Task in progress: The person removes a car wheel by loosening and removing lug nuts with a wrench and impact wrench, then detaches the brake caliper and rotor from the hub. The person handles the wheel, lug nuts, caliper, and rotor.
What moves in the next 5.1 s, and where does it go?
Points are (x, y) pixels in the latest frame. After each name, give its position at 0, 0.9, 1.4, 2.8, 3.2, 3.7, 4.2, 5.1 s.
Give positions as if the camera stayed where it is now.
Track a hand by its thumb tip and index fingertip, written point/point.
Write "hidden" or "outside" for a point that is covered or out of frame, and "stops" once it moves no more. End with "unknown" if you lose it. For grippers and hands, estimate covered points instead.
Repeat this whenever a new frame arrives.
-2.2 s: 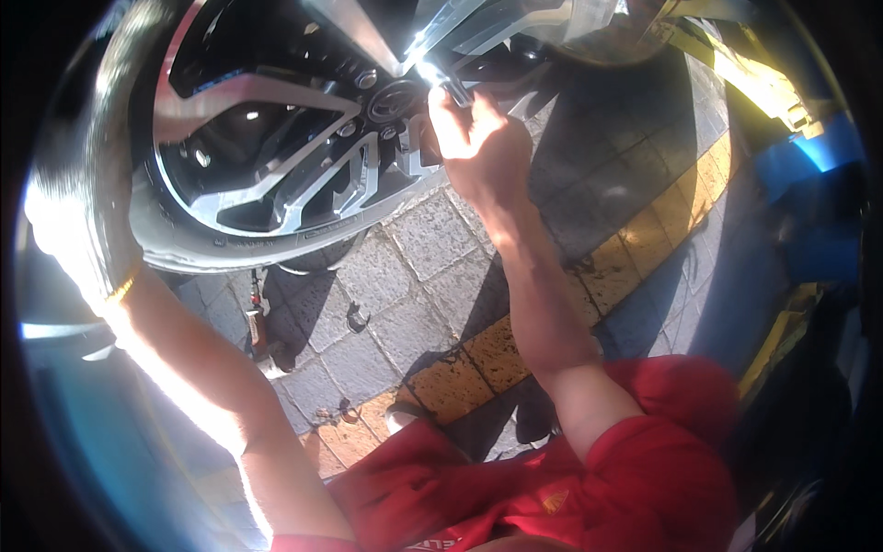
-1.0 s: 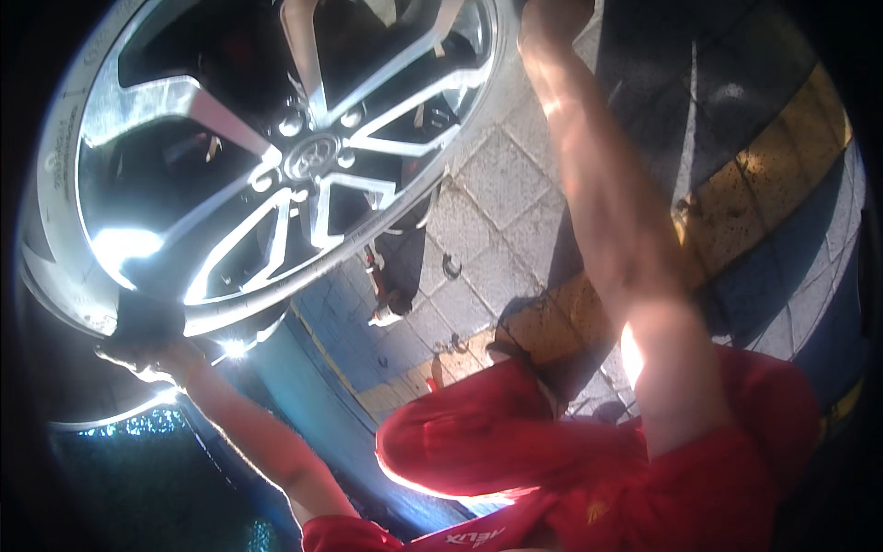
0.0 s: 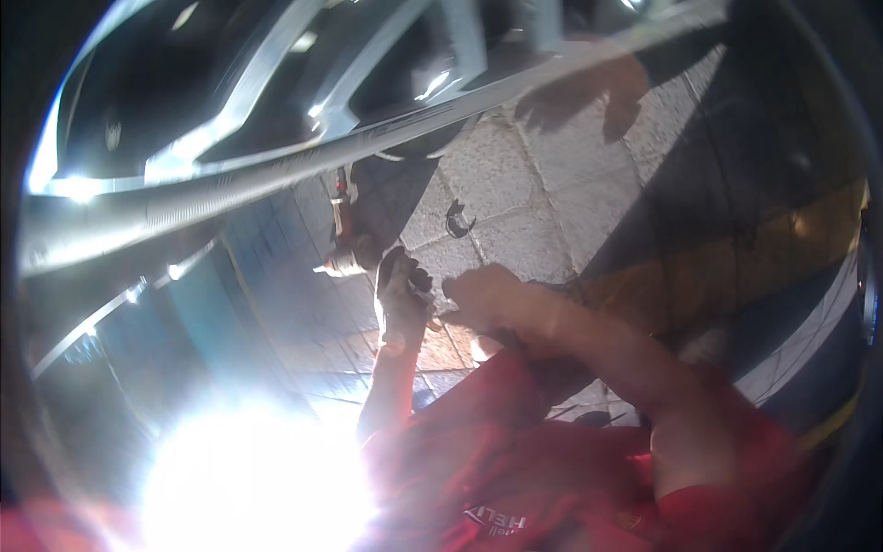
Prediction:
black and orange impact wrench: hidden (371, 239) (394, 351) (681, 331) (658, 321) (648, 295) (642, 273) (591, 168)
chrome deep socket: (483, 173) (323, 267) hidden (377, 78) hidden hidden hidden outside
left hand: (405, 260)/(407, 248) (327, 255)/(341, 259) (410, 332)/(417, 337) outside outside outside (534, 1)/(533, 34) outside/(533, 4)
right hand: (441, 311)/(451, 284) (368, 226)/(359, 226) (394, 330)/(366, 312) (708, 317)/(691, 231) (673, 300)/(674, 224) (662, 288)/(664, 210) (666, 260)/(676, 201) (623, 167)/(626, 105)

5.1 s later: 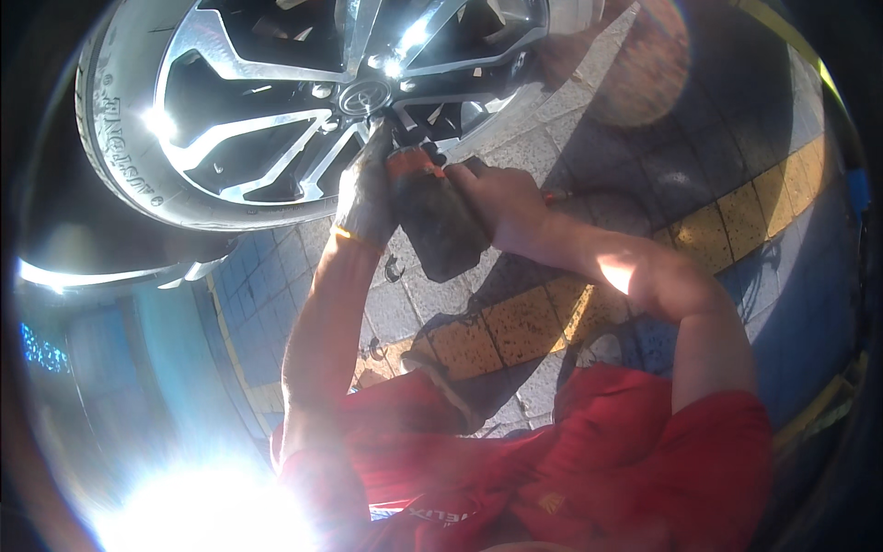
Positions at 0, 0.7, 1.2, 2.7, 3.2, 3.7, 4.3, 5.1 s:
black and orange impact wrench: (435, 214) (429, 217) (432, 214) (450, 183) (464, 207) (402, 225) (392, 217) (465, 191)
chrome deep socket: (393, 127) hidden hidden hidden (386, 86) (352, 139) hidden hidden
left hand: (381, 121)/(404, 130) (387, 113)/(404, 124) (391, 115)/(414, 136) (401, 73)/(429, 70) (403, 86)/(434, 101) (342, 136)/(368, 138) (335, 125)/(355, 121) (416, 90)/(446, 108)
right hand: (462, 213)/(457, 177) (466, 215)/(462, 186) (475, 217)/(454, 173) (469, 192)/(473, 128) (467, 223)/(474, 164) (431, 232)/(428, 179) (434, 217)/(426, 174) (487, 203)/(487, 169)

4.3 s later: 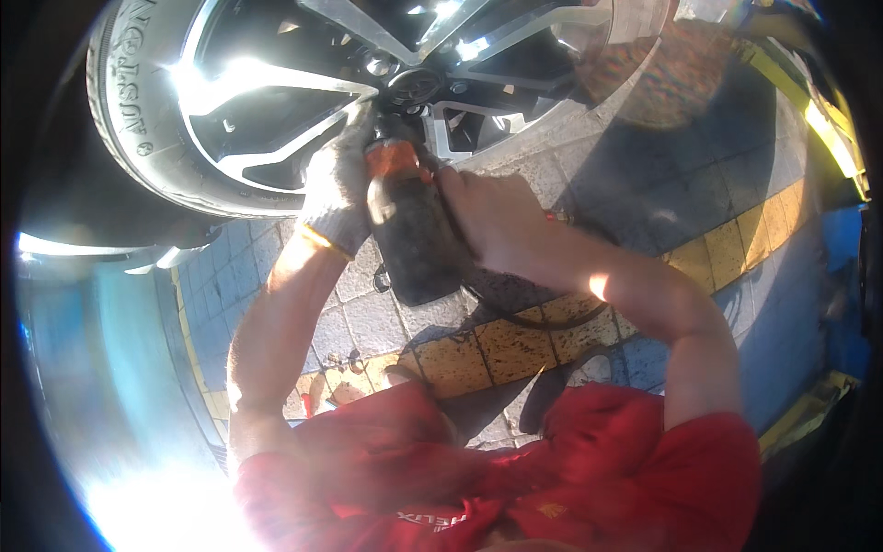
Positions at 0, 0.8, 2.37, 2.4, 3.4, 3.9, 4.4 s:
black and orange impact wrench: (413, 221) (495, 202) (446, 212) (443, 207) (427, 202) (467, 243) (491, 179)
left hand: (366, 111)/(385, 112) (461, 91)/(483, 115) (380, 84)/(416, 90) (382, 84)/(416, 88) (380, 67)/(406, 68) (419, 95)/(450, 115) (451, 49)/(476, 61)
right hand: (456, 226)/(453, 180) (517, 217)/(520, 182) (485, 234)/(481, 167) (482, 230)/(478, 163) (462, 217)/(461, 149) (493, 254)/(494, 186) (506, 202)/(514, 134)

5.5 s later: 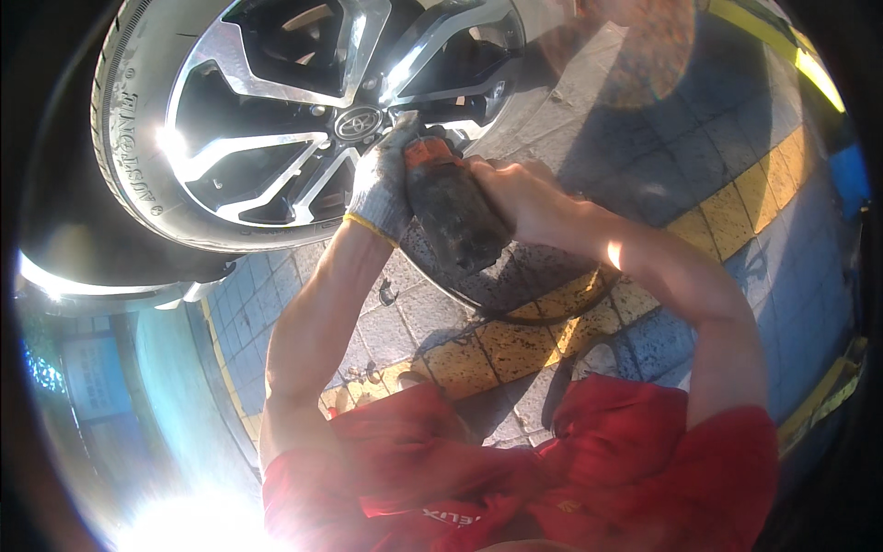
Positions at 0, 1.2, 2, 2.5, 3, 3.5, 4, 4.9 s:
black and orange impact wrench: (451, 207) (420, 228) (423, 264) (415, 201) (420, 248) (394, 197) (412, 238) (457, 173)
chrome deep socket: hidden hidden (362, 160) (356, 147) (350, 132) (344, 123) (339, 115) (310, 180)
left hand: (406, 110)/(425, 123) (375, 146)/(390, 152) (359, 169)/(383, 173) (339, 133)/(373, 151) (341, 154)/(373, 156) (330, 109)/(354, 110) (338, 129)/(369, 130) (384, 77)/(414, 91)
right hand: (473, 208)/(470, 180) (464, 222)/(452, 195) (466, 247)/(446, 216) (453, 223)/(431, 186) (460, 251)/(440, 195) (432, 209)/(419, 160) (456, 233)/(435, 179) (487, 189)/(469, 136)

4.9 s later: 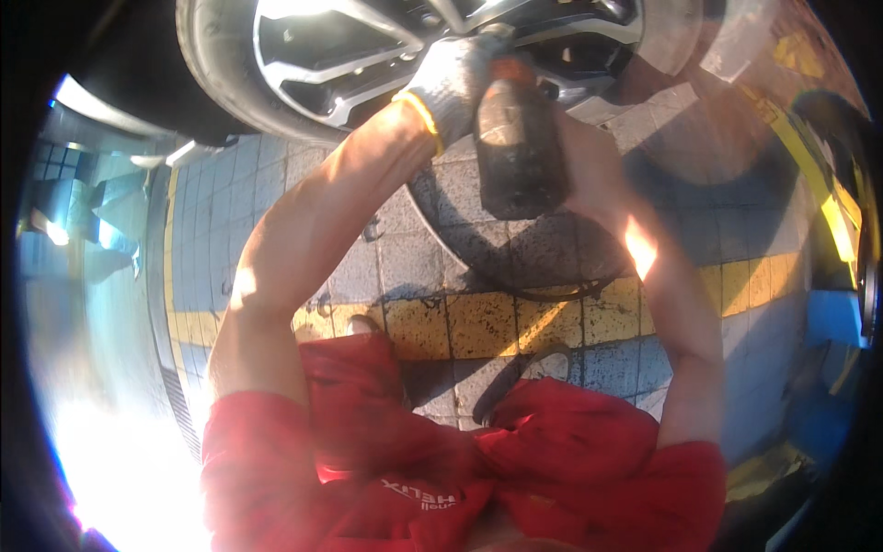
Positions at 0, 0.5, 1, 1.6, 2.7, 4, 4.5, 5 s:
black and orange impact wrench: (519, 142) (420, 283) (424, 228) (445, 218) (445, 218) (437, 212) (436, 213) (441, 208)
chrome deep socket: (370, 84) (340, 110) (294, 348) stops
metal strut mount: hidden hidden (302, 441) (313, 453) (363, 496) stops
bunch of small tools (orange screwdriver, sockets, spanner): hidden hidden (301, 421) (301, 421) (316, 430) (317, 434) (318, 439) (304, 448)
left hand: (500, 29)/(514, 55) (349, 131)/(364, 128) (300, 371)/(319, 373) (333, 428)/(321, 436) (319, 418)/(315, 440) (322, 432)/(329, 445) (328, 431)/(333, 436) (316, 449)/(312, 437)
right hand: (538, 169)/(545, 117) (509, 259)/(474, 224) (508, 212)/(487, 181) (524, 194)/(509, 157) (528, 213)/(521, 172) (526, 202)/(518, 164) (524, 203)/(518, 167) (531, 204)/(525, 171)

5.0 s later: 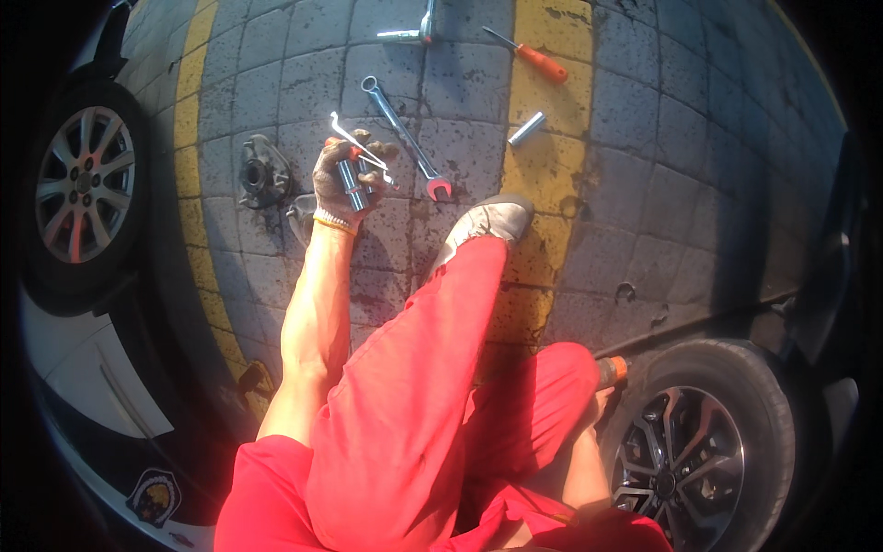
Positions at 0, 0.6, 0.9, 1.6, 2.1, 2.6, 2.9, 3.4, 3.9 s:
chrome deep socket: (527, 128) (527, 128) (504, 113) hidden hidden hidden hidden hidden hidden
bunch of small tools (orange screwdriver, sockets, spanner): (353, 166) (362, 168) (356, 174) (372, 158) (386, 140) (381, 158) (372, 149) (356, 173) (341, 143)
large combination wrench with red end: (406, 135) (406, 135) (406, 135) (396, 146) (400, 112) (396, 179) (390, 169) (374, 192) (335, 170)
orange-handled screwdriver: (534, 59) (534, 59) (534, 59) (534, 59) (534, 59) (509, 46) (497, 69) outside (330, 118)
ratchet wrench with socket: (421, 30) (421, 30) (421, 30) (421, 30) (421, 30) (421, 30) (421, 30) (419, 35) (336, 97)
left hand: (342, 144)/(363, 133) (353, 140)/(372, 133) (359, 152)/(371, 148) (381, 138)/(395, 142) (399, 139)/(418, 130) (381, 142)/(404, 136) (369, 139)/(393, 128) (364, 159)/(383, 160) (307, 143)/(334, 124)
right hand: (575, 389)/(599, 388) (542, 158)/(576, 139) (492, 122)/(508, 98) (394, 169)/(398, 142) (394, 143)/(427, 110) (500, 63)/(518, 43) (502, 75)/(521, 74) (421, 10)/(443, 4) (332, 137)/(346, 101)

